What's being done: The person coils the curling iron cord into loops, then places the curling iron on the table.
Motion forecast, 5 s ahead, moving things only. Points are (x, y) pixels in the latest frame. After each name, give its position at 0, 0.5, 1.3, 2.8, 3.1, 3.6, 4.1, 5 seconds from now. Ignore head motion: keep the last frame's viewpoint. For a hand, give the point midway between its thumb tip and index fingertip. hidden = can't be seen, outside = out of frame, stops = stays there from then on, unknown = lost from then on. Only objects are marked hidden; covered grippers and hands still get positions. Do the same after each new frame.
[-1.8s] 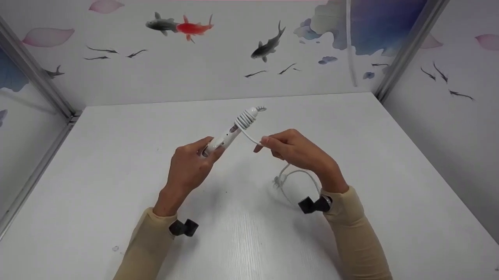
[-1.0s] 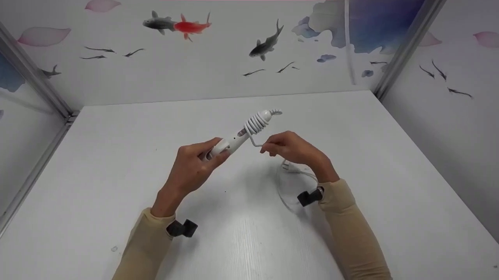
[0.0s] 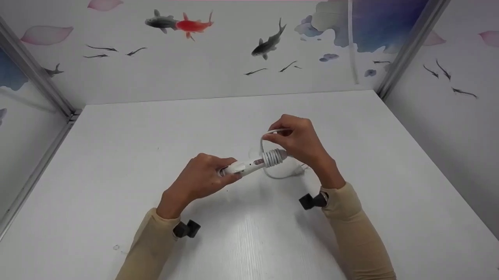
white curling iron with cord: (256, 163) (242, 146) (243, 137) (247, 156) (239, 143) (231, 129) (244, 143) (251, 167)
left hand: (244, 173) (233, 158) (234, 153) (235, 166) (228, 156) (225, 144) (235, 156) (237, 176)
right hand: (270, 138) (260, 144) (263, 159) (260, 146) (257, 149) (256, 155) (262, 156) (262, 153)

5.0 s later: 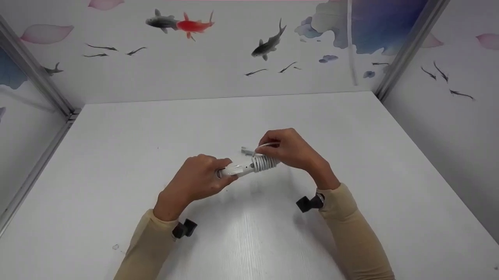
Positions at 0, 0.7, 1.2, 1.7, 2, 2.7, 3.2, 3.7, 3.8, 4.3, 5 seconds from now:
white curling iron with cord: (251, 166) (238, 146) (224, 122) (236, 131) (246, 144) (260, 179) (246, 159) (232, 138) (230, 136) (237, 136) (258, 180)
left hand: (237, 175) (228, 157) (218, 140) (226, 147) (237, 158) (246, 186) (239, 167) (227, 151) (226, 148) (231, 149) (247, 186)
right hand: (262, 152) (252, 150) (250, 162) (260, 148) (266, 143) (264, 145) (254, 155) (248, 160) (249, 162) (260, 164) (266, 164)

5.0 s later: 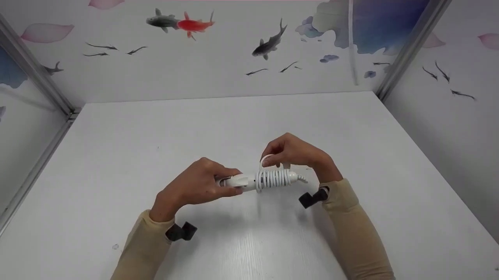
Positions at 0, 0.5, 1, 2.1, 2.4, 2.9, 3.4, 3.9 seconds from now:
white curling iron with cord: (258, 180) (262, 189) (251, 171) (241, 146) (245, 153) (256, 175) (261, 189) (255, 172)
left hand: (247, 186) (250, 195) (243, 180) (235, 159) (239, 162) (245, 182) (250, 195) (249, 177)
right hand: (267, 164) (261, 169) (255, 163) (252, 168) (249, 169) (255, 173) (255, 177) (252, 154)

